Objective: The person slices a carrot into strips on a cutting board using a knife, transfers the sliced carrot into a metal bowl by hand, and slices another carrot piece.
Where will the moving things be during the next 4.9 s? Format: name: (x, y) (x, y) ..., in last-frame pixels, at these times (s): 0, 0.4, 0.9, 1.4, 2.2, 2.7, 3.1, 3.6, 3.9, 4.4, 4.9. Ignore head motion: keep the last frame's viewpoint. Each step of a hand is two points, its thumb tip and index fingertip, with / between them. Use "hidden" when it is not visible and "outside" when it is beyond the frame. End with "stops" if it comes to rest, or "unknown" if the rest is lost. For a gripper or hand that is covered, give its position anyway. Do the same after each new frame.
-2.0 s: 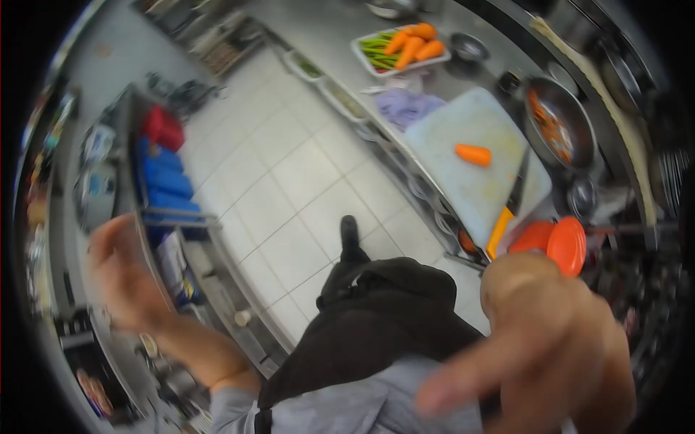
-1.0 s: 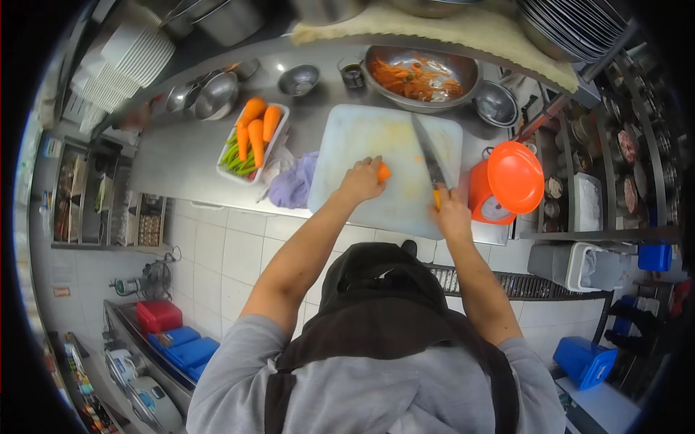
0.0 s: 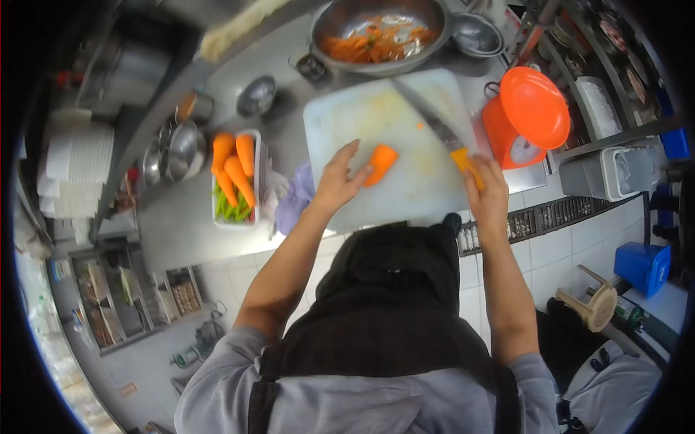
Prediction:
small steel bowl: (256, 97) (256, 97) (241, 109) (292, 181) hidden hidden hidden hidden hidden hidden hidden
small metal cup: (311, 67) (311, 67) (311, 67) (311, 67) (316, 78) (320, 84) (223, 104) (186, 217) (194, 217) hidden hidden
left hand: (369, 164)/(355, 137) (239, 76)/(232, 68) (218, 105)/(216, 96) (244, 160)/(256, 142) (323, 65)/(330, 64) (309, 67)/(316, 70) (219, 106)/(224, 102) (186, 220)/(190, 218) (197, 218)/(199, 217) (237, 67)/(234, 61) (318, 12)/(313, 10)
right hand: (470, 169)/(473, 156) (533, 244)/(535, 241) (432, 273)/(433, 271) (292, 235)/(281, 204) unknown

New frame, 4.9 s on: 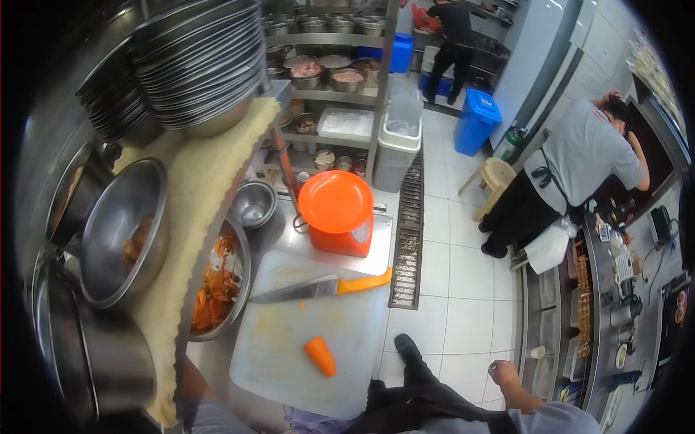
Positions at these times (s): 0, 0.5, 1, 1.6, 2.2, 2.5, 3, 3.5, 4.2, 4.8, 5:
round steel pot: hidden (183, 383) hidden hidden (200, 406) stops
left hand: (147, 298)/(143, 299) (155, 355)/(151, 356) unknown
right hand: (489, 367)/(490, 366) (482, 341)/(482, 339) unknown

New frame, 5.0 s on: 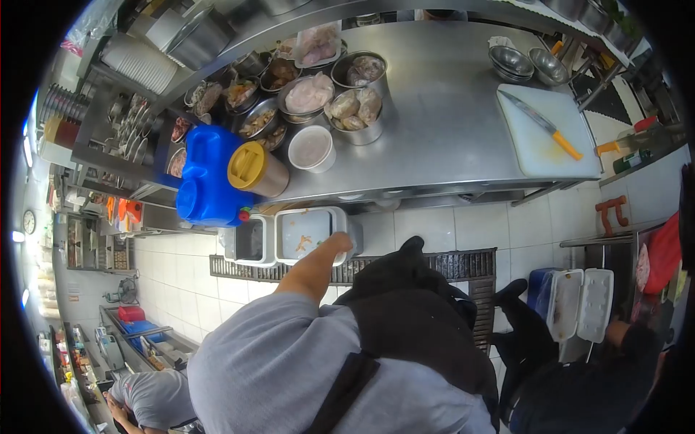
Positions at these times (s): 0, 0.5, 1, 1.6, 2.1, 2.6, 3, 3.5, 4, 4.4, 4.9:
left hand: (346, 244)/(343, 246) (334, 258)/(333, 257) (298, 331)/(297, 334) (179, 325)/(187, 322) (208, 338)/(214, 340) (177, 308)/(180, 309) (107, 255)/(109, 254) (124, 216)/(123, 209) stops
right hand: (459, 337)/(460, 337) (471, 285)/(474, 283) (431, 278)/(435, 279) (219, 285)/(223, 281) (193, 248)/(196, 245) (129, 250)/(130, 249) (124, 223)/(125, 217) (127, 223)/(128, 216) (123, 229)/(127, 226) stops

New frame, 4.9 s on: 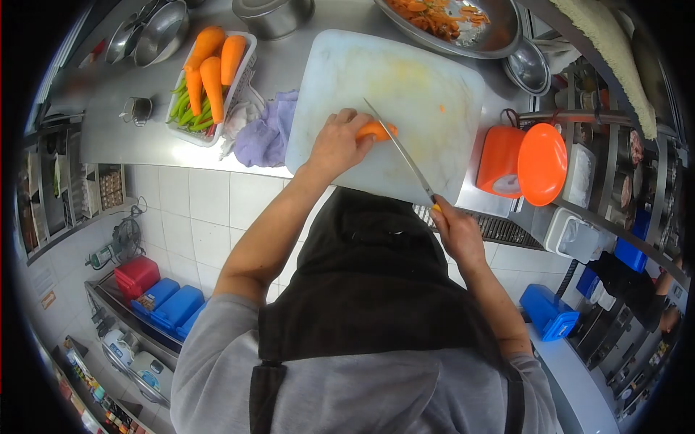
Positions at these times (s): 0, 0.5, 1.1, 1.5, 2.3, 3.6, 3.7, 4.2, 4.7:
peeled carrot piece: (376, 131) (373, 132) (382, 135) (382, 135) (359, 134) (354, 140) (355, 139) (371, 145) (374, 147)
knife with yellow handle: (410, 163) (397, 137) (396, 136) (398, 136) (402, 131) (375, 139) (377, 140) (385, 118) (377, 131)
left hand: (369, 135)/(370, 116) (371, 136)/(373, 117) (404, 97)/(403, 95) (442, 43)/(446, 37) (357, 149)/(347, 124) (359, 125)/(353, 106) (362, 126)/(353, 107) (358, 121)/(371, 113) (354, 115)/(374, 117)
right hand: (432, 210)/(437, 195) (417, 175)/(421, 162) (416, 170)/(419, 158) (413, 171)/(413, 158) (420, 167)/(420, 157) (413, 195)/(415, 168) (414, 195)/(418, 168) (419, 178)/(421, 155) (412, 183)/(417, 157)

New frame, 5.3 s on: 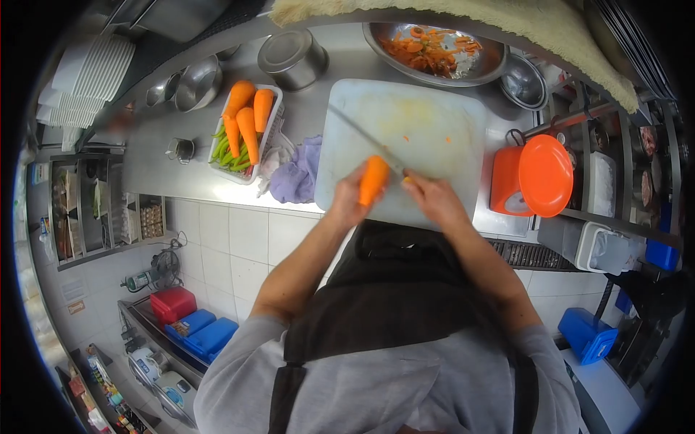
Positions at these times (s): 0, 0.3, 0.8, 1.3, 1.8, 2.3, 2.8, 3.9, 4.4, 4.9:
peeled carrot piece: (372, 180) (363, 156) (364, 161) (365, 167) (365, 167) (361, 171) (377, 170) (385, 163) stops
knife with yellow handle: (378, 149) (403, 141) (471, 193) (429, 193) (467, 167) (455, 184) (442, 178) (427, 186) (402, 162) (420, 179)
carrot trimming: hidden (383, 147) (396, 120) (411, 90) (428, 59) hidden hidden hidden hidden hidden
left hand: (365, 160)/(383, 163) (369, 155)/(358, 140) (383, 141)/(382, 138) (400, 140)/(396, 135) (429, 55)/(425, 46) (362, 156)/(362, 134) (378, 168)/(375, 139) (388, 166)/(386, 150) stops
right hand: (405, 188)/(405, 171) (425, 181)/(429, 168) (471, 231)/(476, 216) (441, 227)/(443, 211) (471, 219)/(479, 193) (466, 225)/(472, 207) (454, 214)/(460, 198) (456, 218)/(459, 212) (429, 188)/(432, 188) (451, 207)/(452, 207)

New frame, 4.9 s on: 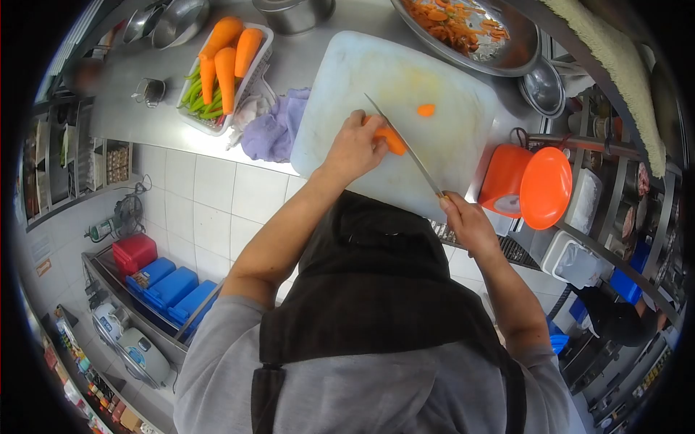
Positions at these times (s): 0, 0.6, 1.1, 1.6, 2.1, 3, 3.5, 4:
knife with yellow handle: (415, 159) (390, 127) (416, 155) (397, 137) (411, 155) (412, 159) (389, 129) (398, 142)
right hand: (444, 198)/(443, 196) (414, 157)/(413, 157) (444, 193)/(442, 191) (421, 173)/(422, 174) (442, 196)/(440, 193) (442, 199)/(441, 199) (415, 162)/(414, 163) (426, 180)/(426, 180)

